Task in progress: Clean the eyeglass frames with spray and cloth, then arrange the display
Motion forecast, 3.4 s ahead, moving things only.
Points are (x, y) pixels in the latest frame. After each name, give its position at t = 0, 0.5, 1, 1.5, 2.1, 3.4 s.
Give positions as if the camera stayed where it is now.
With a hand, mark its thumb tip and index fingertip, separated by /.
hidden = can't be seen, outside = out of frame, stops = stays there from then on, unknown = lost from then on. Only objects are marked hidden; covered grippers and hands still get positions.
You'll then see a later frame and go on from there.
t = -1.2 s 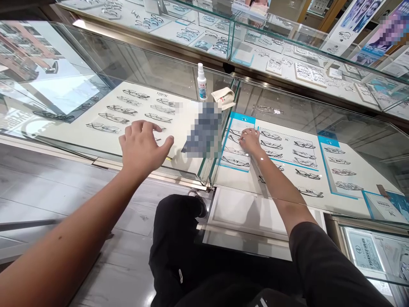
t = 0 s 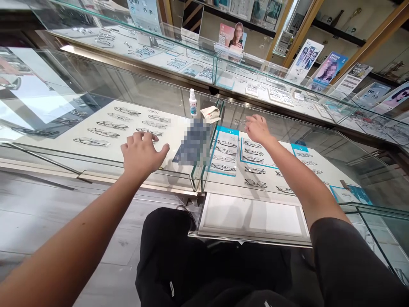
thin metal eyeglass frame: (249, 124) (251, 125) (224, 223) (234, 163) (229, 139) (228, 138)
left hand: (166, 144)/(158, 140) (173, 145)/(156, 131) (174, 144)/(152, 128) (173, 145)/(154, 131) stops
right hand: (246, 126)/(244, 127) (247, 129)/(245, 129) (235, 240)/(223, 227) (231, 168)/(232, 158) (227, 140)/(229, 139) (222, 189)/(218, 192)

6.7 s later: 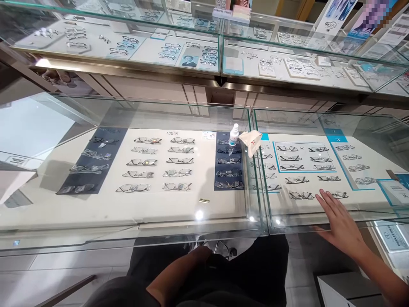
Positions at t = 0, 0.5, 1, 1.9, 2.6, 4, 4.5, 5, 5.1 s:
white display case drawer: hidden (196, 220) (196, 220) (197, 219) (197, 245) stops
bunch of dark eyeglass frames: (229, 179) (229, 179) (229, 179) (229, 179) (229, 179) (231, 178) (231, 180) (240, 254) (244, 271)
left hand: (220, 268)/(220, 260) (211, 264)/(213, 256) (214, 239)/(212, 237) (190, 218)/(193, 220) (158, 305)/(162, 292) (231, 183)/(231, 182) (232, 185)/(231, 185) (230, 262)/(231, 263) (235, 277)/(236, 280)
right hand: (313, 219)/(316, 196) (312, 217)/(318, 194) (312, 215)/(321, 193) (310, 217)/(322, 194) (276, 219)/(275, 198) (268, 154)/(273, 153) (269, 156)/(272, 155) stops

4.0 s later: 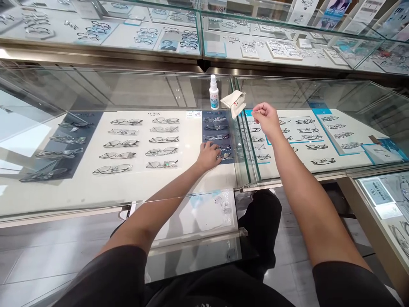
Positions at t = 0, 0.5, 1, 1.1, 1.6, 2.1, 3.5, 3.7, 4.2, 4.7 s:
bunch of dark eyeglass frames: (219, 153) (219, 154) (229, 214) (233, 226) (233, 175) (225, 156) (220, 153) (214, 155) stops
left hand: (219, 156)/(220, 157) (219, 158)/(219, 159) (219, 222)/(219, 222) (223, 232)/(224, 233) (223, 179)/(223, 181) (220, 163)/(218, 168) (227, 168)/(225, 166) (244, 221)/(241, 224) unknown

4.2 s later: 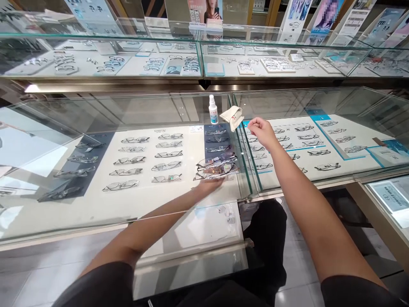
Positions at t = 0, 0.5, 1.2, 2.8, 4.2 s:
bunch of dark eyeglass frames: (217, 139) (218, 141) (218, 136) (228, 183) (221, 138)

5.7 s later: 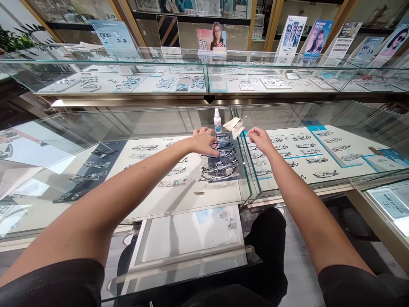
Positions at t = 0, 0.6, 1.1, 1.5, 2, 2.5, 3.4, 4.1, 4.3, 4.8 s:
bunch of dark eyeglass frames: (220, 171) (220, 171) (220, 171) (220, 171) (220, 171) (223, 168) (222, 162) (217, 165) stops
left hand: (220, 155)/(212, 151) (224, 147)/(214, 148) (218, 140)/(215, 146) (216, 137)/(213, 139) (217, 150)/(216, 150) (222, 177)/(220, 173) (222, 168)/(218, 168) (102, 213)/(104, 205) (82, 209)/(77, 199) (83, 230)/(92, 223)
right hand: (248, 135)/(248, 136) (248, 135)/(248, 136) (247, 135)/(248, 136) (247, 135)/(248, 136) (248, 135)/(248, 136) (247, 136)/(248, 136) (247, 136)/(248, 136) (252, 125)/(256, 125) (190, 179)/(191, 179) (162, 228)/(157, 235)

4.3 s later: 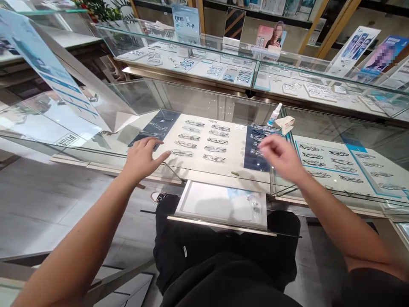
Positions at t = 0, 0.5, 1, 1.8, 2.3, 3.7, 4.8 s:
bunch of thin metal eyeglass frames: (215, 153) (215, 153) (213, 157) (214, 153) (215, 164) (229, 139) (226, 139)
left hand: (169, 152)/(163, 144) (174, 165)/(176, 163) (215, 172)/(213, 170) (213, 158)/(213, 158) (211, 167)/(211, 168) (224, 145)/(223, 144) (242, 210)/(241, 211)
right hand: (265, 150)/(263, 150) (230, 181)/(226, 184) (295, 173)/(293, 171) (293, 168)/(293, 169) (292, 169)/(291, 170) (299, 168)/(302, 166) (297, 170)/(303, 168)

